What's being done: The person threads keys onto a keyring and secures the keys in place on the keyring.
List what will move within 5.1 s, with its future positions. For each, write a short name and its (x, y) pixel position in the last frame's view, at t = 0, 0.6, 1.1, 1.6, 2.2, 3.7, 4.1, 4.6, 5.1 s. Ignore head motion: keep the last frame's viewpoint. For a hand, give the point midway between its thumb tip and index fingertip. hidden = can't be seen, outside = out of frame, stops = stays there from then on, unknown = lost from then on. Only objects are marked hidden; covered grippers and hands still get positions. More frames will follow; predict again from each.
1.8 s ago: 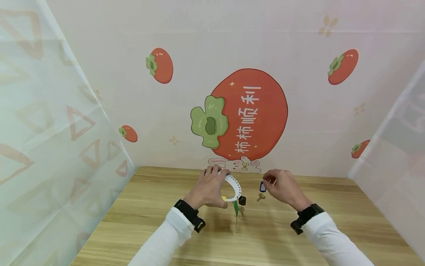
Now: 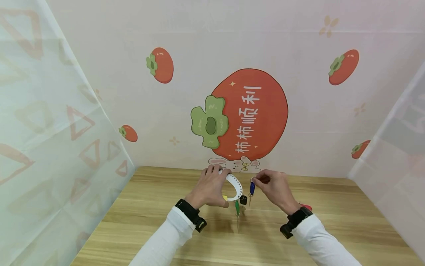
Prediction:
key with blue tag: (252, 192) (245, 199) (244, 200) (244, 201) (243, 198) (246, 201) (246, 199) (246, 201) (248, 198)
right hand: (251, 182) (242, 190) (240, 191) (240, 192) (240, 189) (242, 191) (242, 189) (242, 190) (244, 186)

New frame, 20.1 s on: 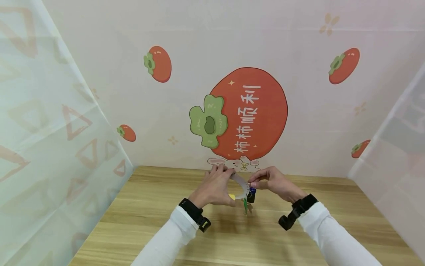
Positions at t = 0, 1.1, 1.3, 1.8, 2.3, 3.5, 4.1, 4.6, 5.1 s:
white perforated keyring with green- and black-tagged keys: (240, 188) (240, 187) (241, 187) (241, 182) (240, 182) (238, 181) stops
left hand: (234, 189) (234, 189) (234, 187) (235, 183) (235, 184) (232, 182) (233, 180) stops
right hand: (247, 185) (246, 189) (247, 185) (247, 179) (246, 178) (244, 179) (244, 177) stops

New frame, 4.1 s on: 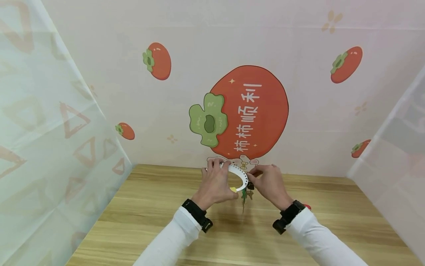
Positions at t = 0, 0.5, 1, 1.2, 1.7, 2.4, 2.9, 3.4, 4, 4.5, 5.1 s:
key with blue tag: (250, 188) (251, 190) (253, 188) (252, 187) (251, 194) (251, 194) (251, 190) (249, 198) (251, 193) (250, 195) (244, 196)
right hand: (244, 176) (245, 176) (246, 174) (246, 174) (245, 179) (245, 179) (247, 179) (244, 183) (245, 180) (245, 181) (255, 180)

